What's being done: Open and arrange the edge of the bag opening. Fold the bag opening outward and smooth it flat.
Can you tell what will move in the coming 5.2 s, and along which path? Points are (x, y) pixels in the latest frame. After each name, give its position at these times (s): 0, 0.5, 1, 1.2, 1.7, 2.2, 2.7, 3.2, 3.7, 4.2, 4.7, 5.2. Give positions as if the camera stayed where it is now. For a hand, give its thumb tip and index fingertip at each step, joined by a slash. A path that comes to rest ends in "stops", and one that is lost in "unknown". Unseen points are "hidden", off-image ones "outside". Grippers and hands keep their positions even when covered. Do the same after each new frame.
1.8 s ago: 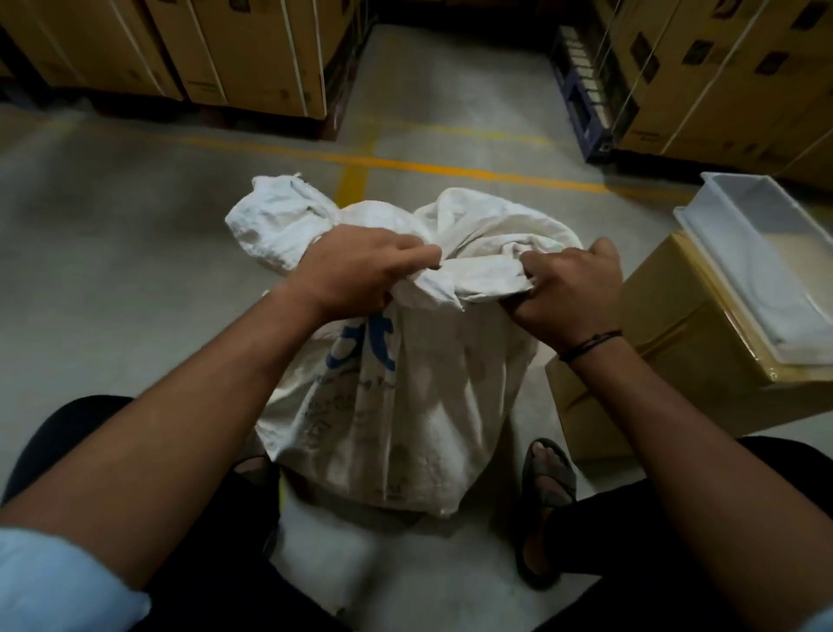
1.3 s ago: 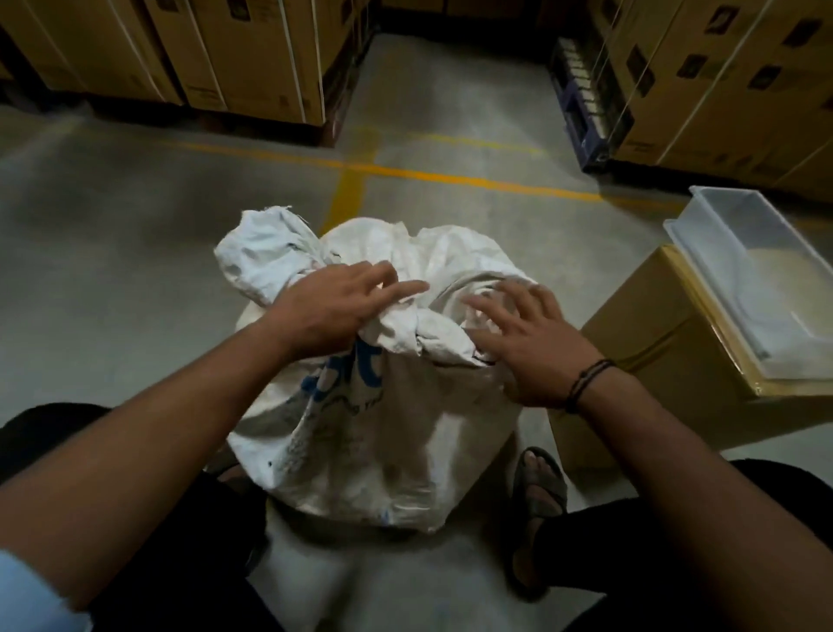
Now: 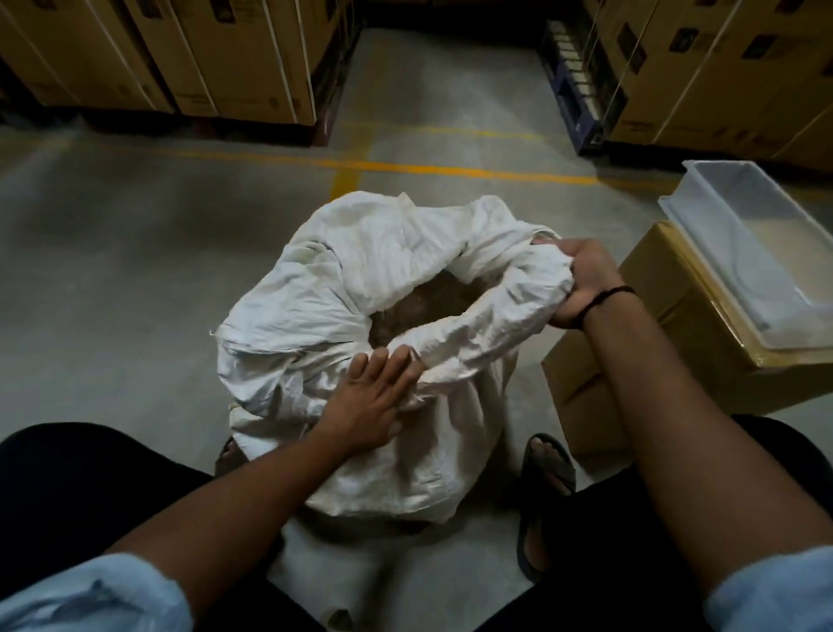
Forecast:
white woven sack: (384, 349) (390, 362) (390, 376) (396, 382) (391, 381) (397, 388) (386, 391) (383, 366) (396, 362) (401, 367) (391, 364) (392, 366)
left hand: (412, 417)/(412, 365) (383, 313)/(326, 232) (341, 259)/(351, 282) (312, 284)/(317, 304) (413, 303)/(388, 263) (371, 275)/(358, 269) (356, 337)/(277, 313) (211, 263)/(231, 248) (242, 261)/(267, 262) (346, 278)/(313, 189) (345, 336)/(372, 288) (382, 369)/(399, 304)
right hand: (531, 254)/(505, 253) (453, 283)/(460, 205) (433, 292)/(460, 236) (457, 266)/(457, 278) (424, 315)/(445, 260) (439, 268)/(453, 287) (483, 320)/(558, 305) (528, 288)/(533, 282) (365, 426)/(408, 298) (457, 309)/(448, 301) (397, 365)/(395, 299) (427, 297)/(411, 268)

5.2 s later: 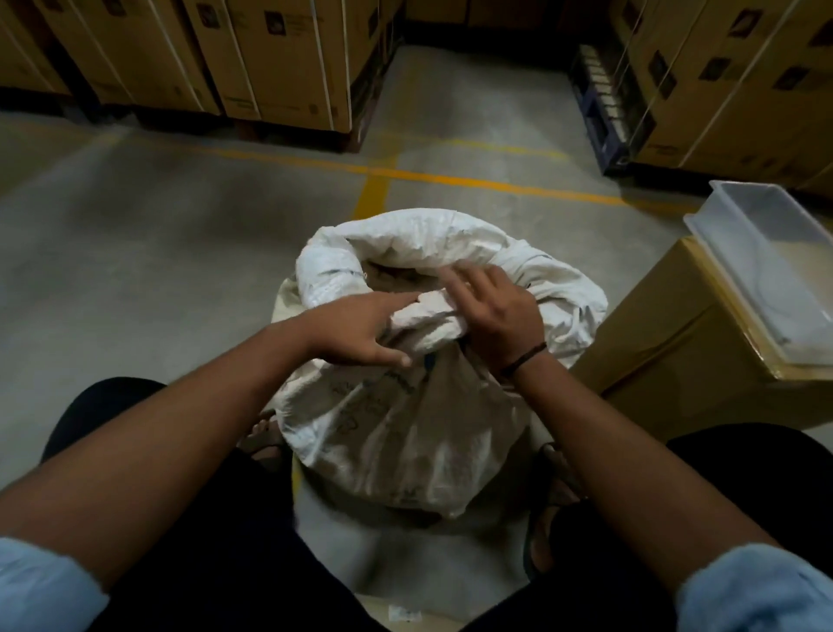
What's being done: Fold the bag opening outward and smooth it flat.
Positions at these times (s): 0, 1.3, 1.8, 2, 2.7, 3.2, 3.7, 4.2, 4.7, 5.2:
left hand: (414, 353)/(432, 296) (412, 367)/(420, 323) (398, 378)/(419, 326) (418, 340)/(404, 298) (411, 378)/(426, 341) (388, 386)/(402, 367) (351, 320)/(312, 272) (319, 258)/(333, 286) (398, 280)/(383, 237) (365, 275)/(366, 268)
right hand: (460, 289)/(447, 262) (436, 398)/(434, 322) (451, 360)/(479, 338) (481, 307)/(472, 300) (435, 377)/(435, 339) (463, 413)/(449, 351) (471, 402)/(472, 345) (422, 299)/(455, 239) (431, 257)/(469, 212) (428, 256)/(445, 266)

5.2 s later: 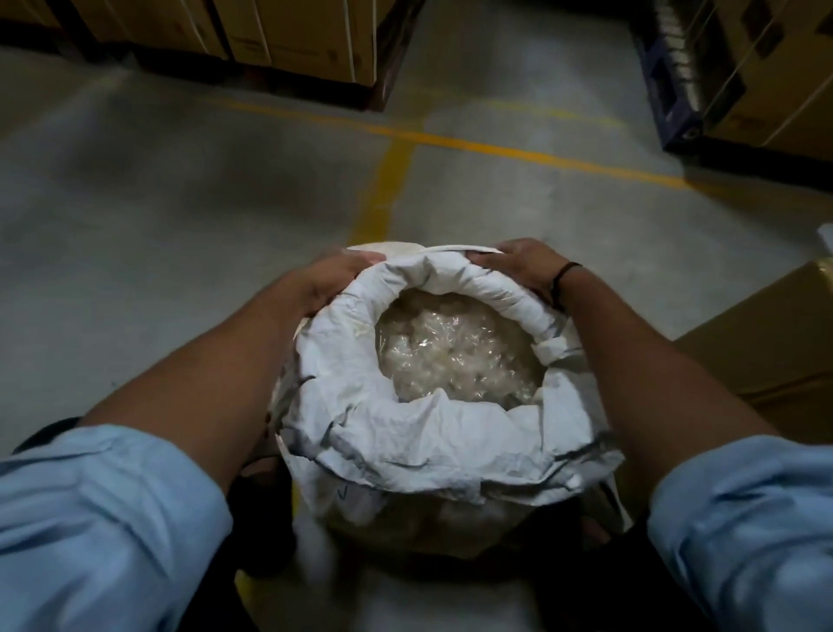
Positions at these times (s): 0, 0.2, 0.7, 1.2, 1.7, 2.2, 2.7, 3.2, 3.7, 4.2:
white woven sack: (442, 391) (451, 399) (446, 423) (443, 402) (446, 414) (437, 406) (441, 408) (445, 415) (439, 411) (447, 414)
left hand: (384, 280)/(386, 267) (369, 242)/(344, 231) (370, 364)/(286, 369) (267, 317)/(281, 342) (508, 526)/(507, 391) (456, 443)/(510, 375) (513, 476)/(530, 388) (478, 423)/(513, 387) (464, 461)/(480, 415) (566, 501)/(544, 421)
right hand: (466, 260)/(484, 270) (496, 255)/(532, 212) (597, 362)/(624, 397) (614, 331)/(623, 353) (518, 378)/(627, 337) (593, 370)/(582, 356) (572, 369)/(554, 387) (571, 371)/(530, 394) (571, 355)/(672, 403) (580, 368)/(658, 367)

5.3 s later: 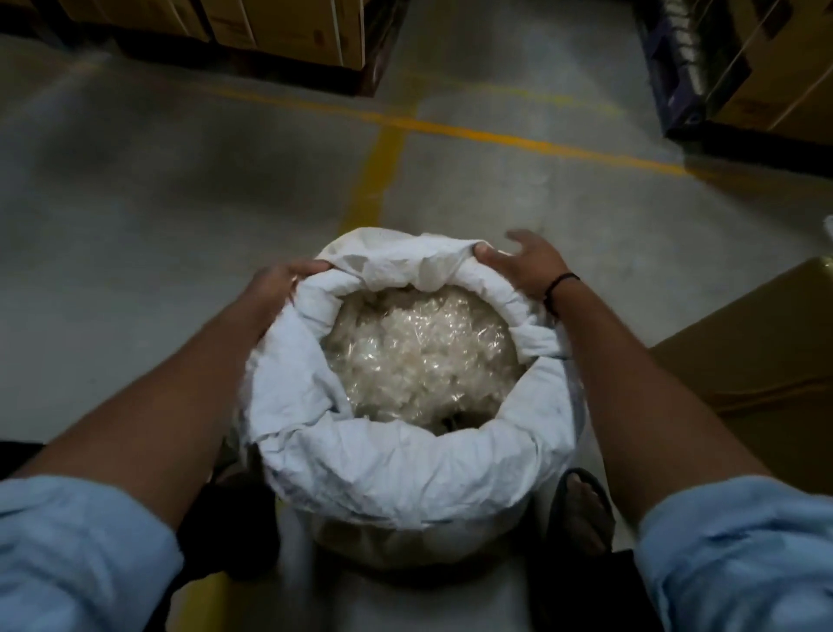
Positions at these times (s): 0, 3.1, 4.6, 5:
white woven sack: (414, 391) (405, 419) (405, 385) (400, 419)
left hand: (327, 271)/(325, 274) (230, 386)/(275, 402) (313, 246)/(271, 201) (364, 384)/(391, 341)
right hand: (474, 247)/(498, 239) (572, 397)/(559, 391) (484, 261)/(546, 213) (369, 423)/(386, 412)

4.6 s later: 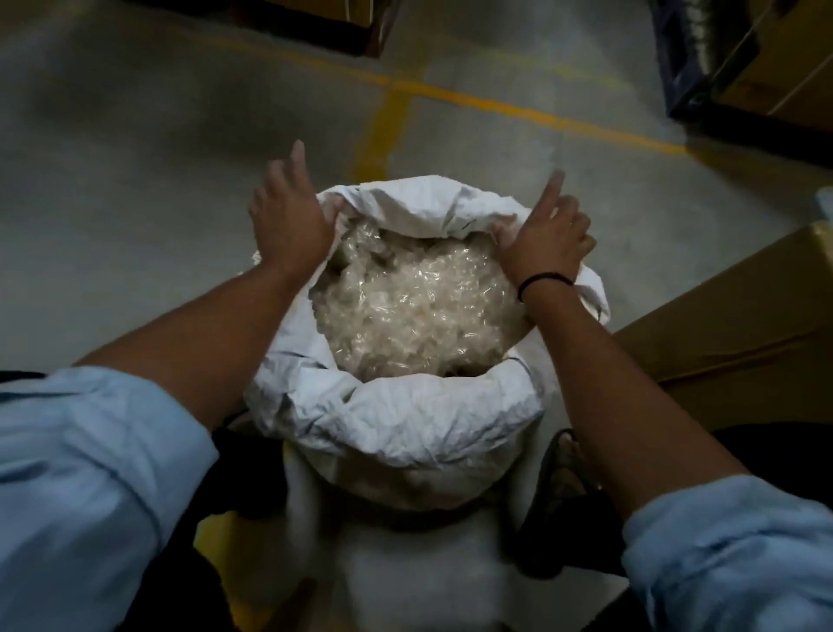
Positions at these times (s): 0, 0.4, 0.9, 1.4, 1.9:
white woven sack: (419, 336) (417, 364) (411, 363) (418, 348) (422, 353)
left hand: (335, 197)/(295, 150) (384, 331)/(410, 291) (340, 289)/(323, 218) (435, 370)/(420, 325) (420, 347)/(387, 341)
right hand: (499, 219)/(562, 175) (391, 363)/(405, 356) (437, 436)/(480, 477) (487, 253)/(492, 243) (456, 283)/(462, 271)

